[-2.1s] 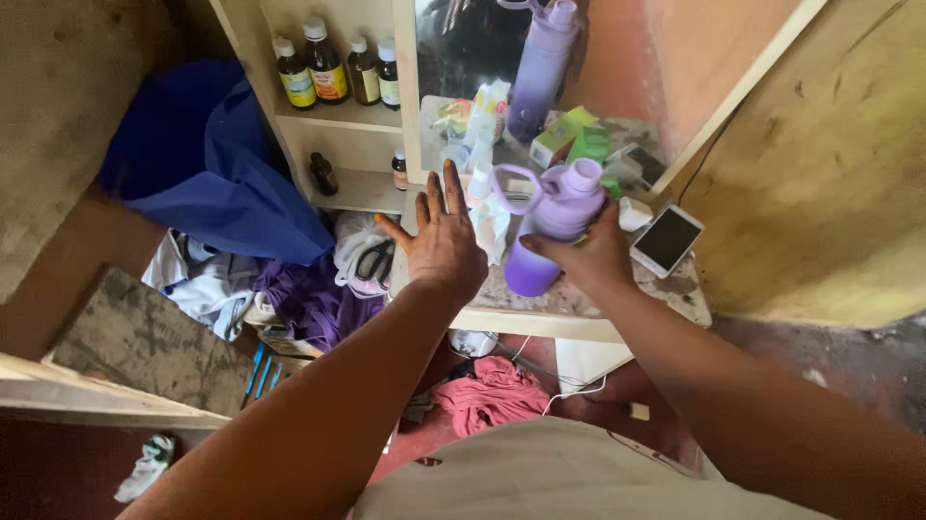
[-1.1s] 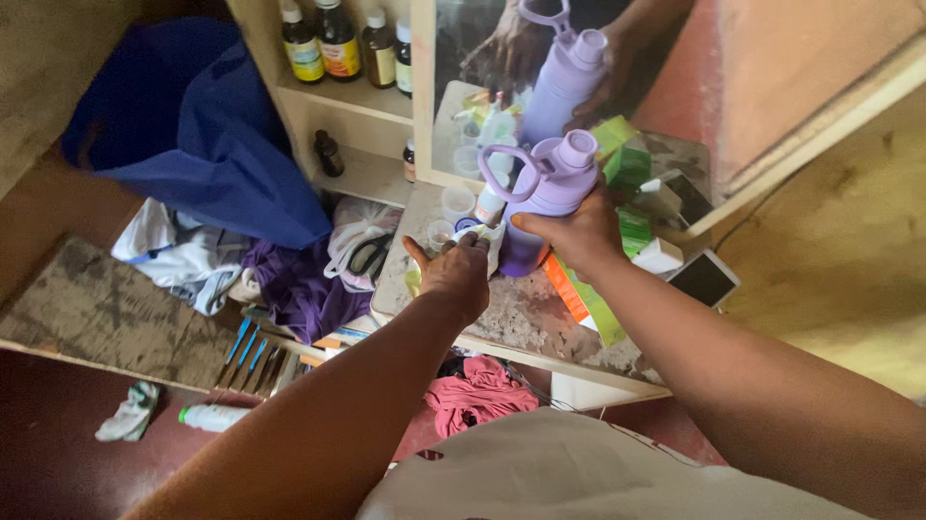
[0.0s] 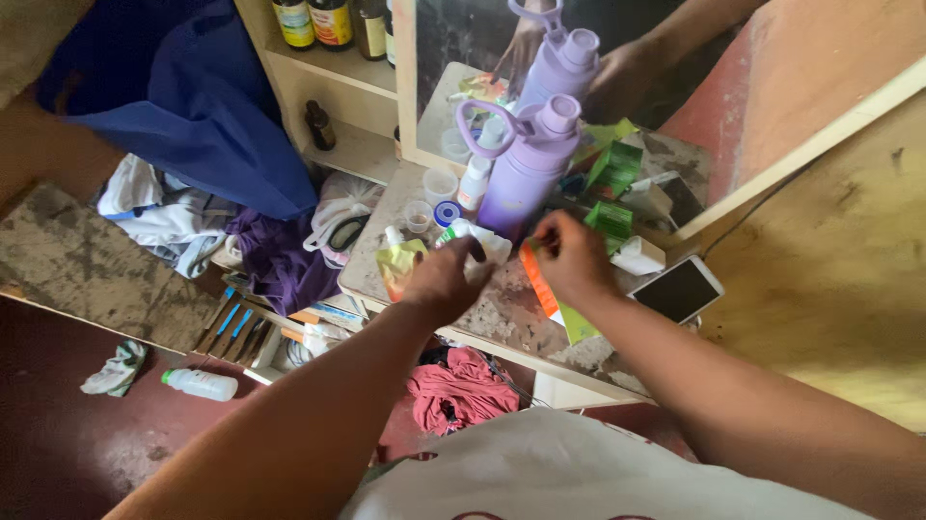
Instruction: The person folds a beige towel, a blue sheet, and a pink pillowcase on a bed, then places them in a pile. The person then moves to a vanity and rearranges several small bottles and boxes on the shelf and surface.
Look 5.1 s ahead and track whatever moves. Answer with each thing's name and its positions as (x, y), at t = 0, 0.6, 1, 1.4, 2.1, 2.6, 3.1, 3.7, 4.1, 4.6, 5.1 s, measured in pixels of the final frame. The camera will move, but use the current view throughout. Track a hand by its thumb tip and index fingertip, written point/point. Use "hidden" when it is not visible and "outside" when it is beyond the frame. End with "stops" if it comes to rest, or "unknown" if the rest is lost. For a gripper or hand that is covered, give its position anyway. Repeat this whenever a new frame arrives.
white printed plastic wrapper: (482, 246) (467, 231) (457, 228) (454, 221) (441, 198) stops
orange and lime-green box: (550, 289) (550, 289) (550, 289) (550, 289) (550, 289) (540, 249) (545, 240) (525, 263) (506, 241) stops
small white bottle: (473, 183) (473, 183) (473, 183) (473, 183) (471, 171) (470, 164) (455, 161) stops
small clear measuring cup: (418, 217) (424, 214) (426, 212) (444, 170) (464, 149) (477, 135) (460, 140) stops
left hand: (490, 268)/(477, 255) (426, 220)/(401, 186) (430, 231)/(420, 203) (448, 192)/(450, 151) (476, 181)/(483, 138) (469, 189)/(465, 119) (455, 179)/(432, 161) (530, 295)/(517, 225) (514, 261)/(500, 203) (507, 255)/(514, 232) (513, 264)/(505, 215)
right hand: (542, 245)/(541, 234) (511, 263)/(493, 242) (508, 253)/(490, 231) (510, 253)/(498, 232) (513, 258)/(509, 235) (537, 284)/(579, 251) (550, 274)/(583, 241) (529, 250)/(550, 238) (534, 229)/(541, 211) (537, 244)/(534, 214) (532, 256)/(534, 236)

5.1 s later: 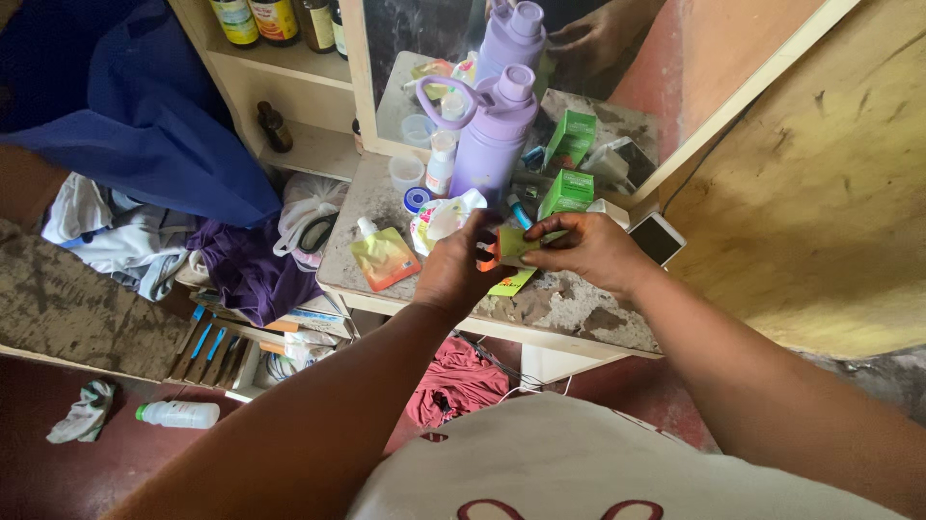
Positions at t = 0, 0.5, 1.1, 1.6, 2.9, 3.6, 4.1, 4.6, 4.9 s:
orange and lime-green box: (509, 254) (510, 263) (505, 264) (505, 262) (515, 266) (246, 130) (259, 100) (289, 103) (285, 92)
left hand: (512, 274)/(499, 223) (520, 269)/(517, 246) (514, 274)/(510, 255) (510, 273)/(507, 259) (517, 293)/(506, 230) (267, 160)/(244, 153) (282, 119)/(252, 110) (300, 112)/(268, 110) (301, 120)/(257, 109)
right hand: (531, 264)/(530, 242) (533, 272)/(535, 255) (535, 277)/(535, 260) (524, 279)/(526, 263) (532, 291)/(520, 241) (381, 260)/(382, 242) (373, 190)/(381, 189) (337, 133)/(340, 128) (445, 153)/(455, 167)

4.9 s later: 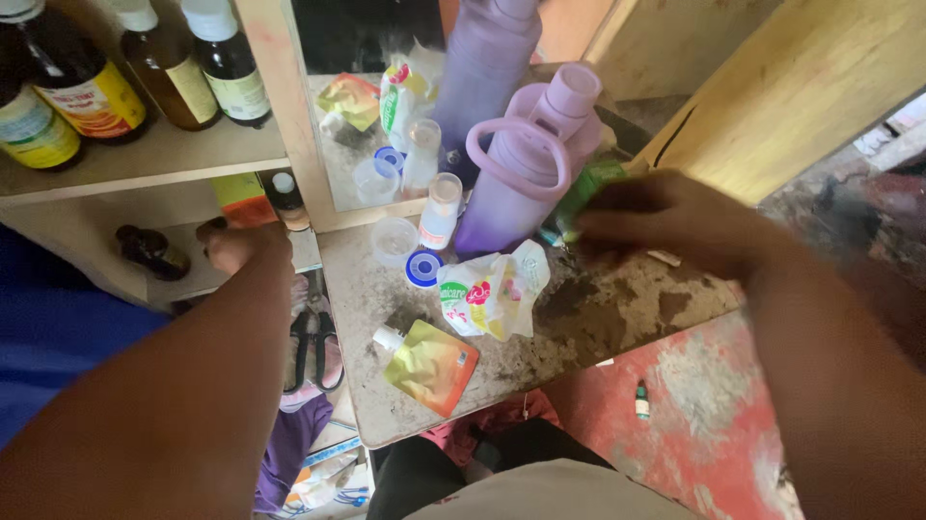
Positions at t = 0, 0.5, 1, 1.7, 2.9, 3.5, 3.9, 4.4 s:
orange and lime-green box: (243, 199) (260, 233) stops
green box: (590, 192) (605, 226) (610, 242) (688, 257) (226, 315) (218, 222) (220, 211) (220, 244)
left hand: (278, 226)/(217, 234) (319, 246)/(251, 233) (416, 280)/(361, 288) (755, 339)/(656, 282) (258, 306)/(189, 329) (250, 237)/(198, 245) (225, 222)/(176, 236) (226, 237)/(174, 254)
right hand: (598, 227)/(586, 232) (607, 225)/(649, 168) (636, 248)/(657, 194) (779, 284)/(728, 208) (619, 297)/(637, 287) (570, 267)/(602, 276) (571, 263)/(599, 270) (565, 268)/(593, 272)

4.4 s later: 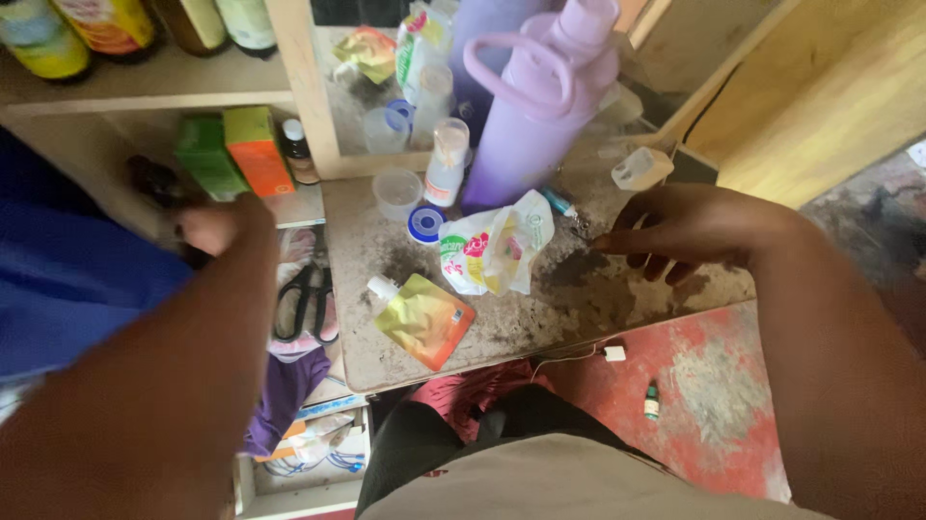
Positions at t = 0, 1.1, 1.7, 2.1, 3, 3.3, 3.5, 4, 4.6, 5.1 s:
small white bottle: (446, 165) (431, 184) (296, 160) (132, 99) (96, 42) (146, 110) stops
yellow-orange spout pouch: (424, 321) (424, 321) (424, 321) (424, 321) (424, 321) (424, 321) (424, 321) (428, 336) (417, 335) (385, 328)
small clear measuring cup: (451, 136) (435, 166) (278, 139) (71, 65) outside (42, 23) stops
left hand: (238, 192)/(187, 206) (452, 219)/(419, 189) (334, 195)/(284, 179) (198, 136)/(142, 135) (175, 119)/(64, 96) (195, 192)/(101, 187) (258, 273)/(177, 271) (467, 395)/(416, 354) (458, 382)/(371, 381) (409, 375)/(367, 385)
right hand: (590, 247)/(622, 254) (620, 290)/(635, 286) (609, 287)/(621, 281) (592, 245)/(605, 245) (577, 246)/(589, 248) (593, 253)/(600, 248) (585, 284)/(584, 261) (584, 295)/(576, 287) (598, 383)/(573, 354) (587, 455)/(562, 425)

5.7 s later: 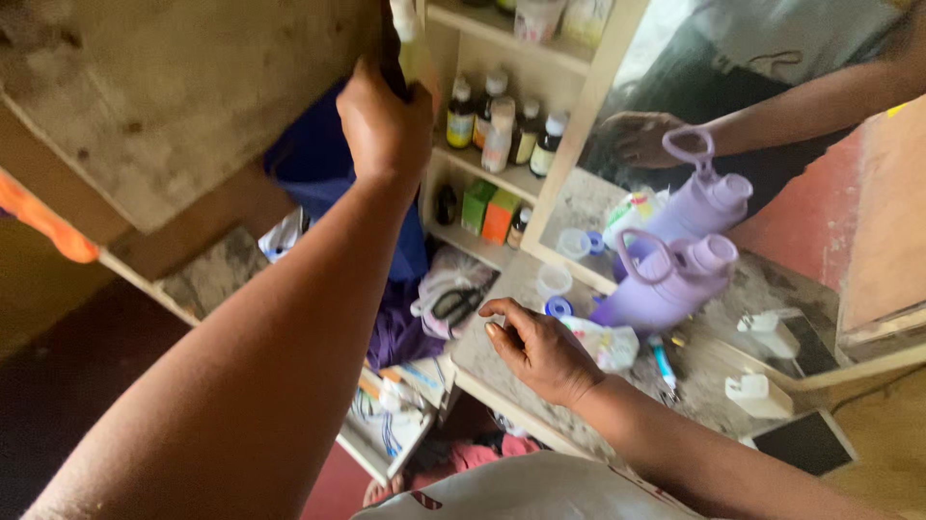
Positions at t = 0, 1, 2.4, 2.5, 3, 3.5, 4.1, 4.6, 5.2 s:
white printed plastic wrapper: (603, 344) (603, 344) (603, 344) (602, 348) (559, 357) (552, 365) (552, 369) (605, 382) (605, 382)
yellow-orange spout pouch: (415, 61) outside hidden hidden hidden hidden hidden hidden hidden
small round blue and white container: (558, 308) (558, 308) (558, 308) (558, 308) (543, 314) hidden hidden hidden (469, 31)
left hand: (413, 83)/(392, 65) outside (460, 163)/(462, 135) (469, 197)/(475, 186) (515, 326)/(547, 298) (523, 310)/(521, 309) (520, 341)/(509, 313) (500, 129)/(473, 107) (481, 47)/(453, 22)
right hand: (490, 333)/(488, 316) (455, 268)/(458, 260) (496, 326)/(499, 317) (509, 341)/(511, 324) (552, 384)/(542, 358) (547, 359)/(545, 343) (547, 362)/(544, 349) (518, 339)/(517, 329) (503, 324)/(503, 313)

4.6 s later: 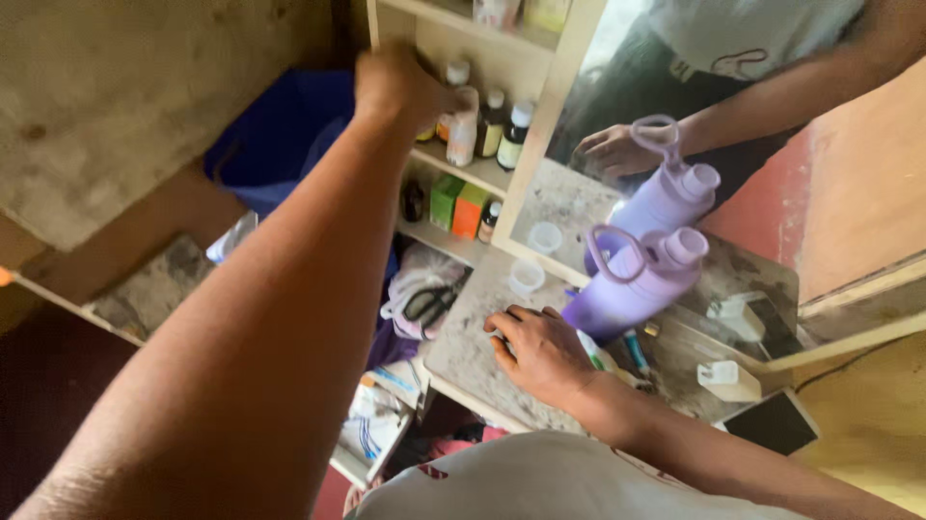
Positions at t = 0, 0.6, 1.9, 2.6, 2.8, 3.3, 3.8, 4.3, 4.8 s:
small blue tube: (637, 352) (637, 352) (637, 352) (637, 352) (622, 356) (642, 371) (684, 374) (465, 292) (436, 160)
left hand: (461, 116)/(430, 92) (435, 24)/outside (490, 221)/(473, 218) (528, 348)/(515, 335) (537, 364)/(519, 350) (535, 366)/(517, 353) (544, 358)/(536, 337) (468, 316)/(464, 286) (359, 269)/(359, 249)
right hand: (495, 341)/(493, 330) (478, 327)/(478, 315) (490, 388)/(494, 378) (632, 353)/(641, 355) (623, 371)/(628, 360) (625, 381)/(630, 366) (657, 357)/(674, 348) (476, 287)/(488, 268) (462, 174)/(475, 164)

